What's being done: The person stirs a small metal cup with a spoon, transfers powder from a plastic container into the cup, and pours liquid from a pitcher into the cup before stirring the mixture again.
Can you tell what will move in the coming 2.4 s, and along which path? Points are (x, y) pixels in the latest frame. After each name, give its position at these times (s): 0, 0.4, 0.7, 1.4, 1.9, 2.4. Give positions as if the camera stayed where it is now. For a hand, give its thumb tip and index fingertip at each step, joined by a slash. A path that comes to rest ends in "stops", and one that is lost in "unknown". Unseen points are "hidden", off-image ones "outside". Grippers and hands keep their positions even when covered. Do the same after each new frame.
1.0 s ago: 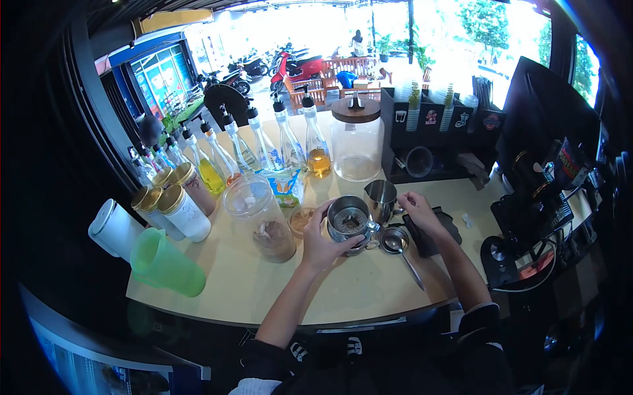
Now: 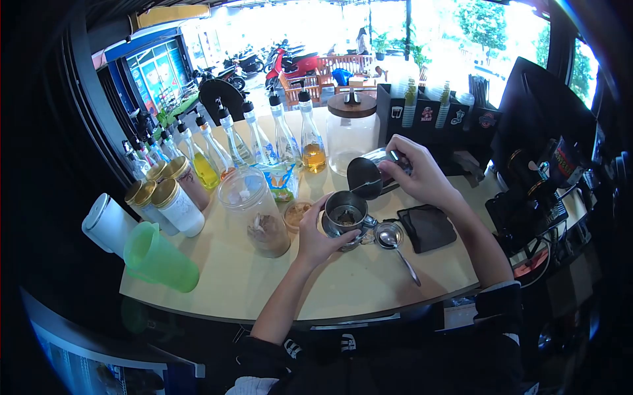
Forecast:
small steel pitcher: (374, 174) (358, 179) (355, 182) (362, 176) (352, 184) (363, 181)
right hand: (382, 163)/(392, 156) (360, 169)/(370, 160) (355, 172)/(364, 163) (364, 174)/(369, 164) (357, 186)/(360, 177) (369, 178)/(373, 168)

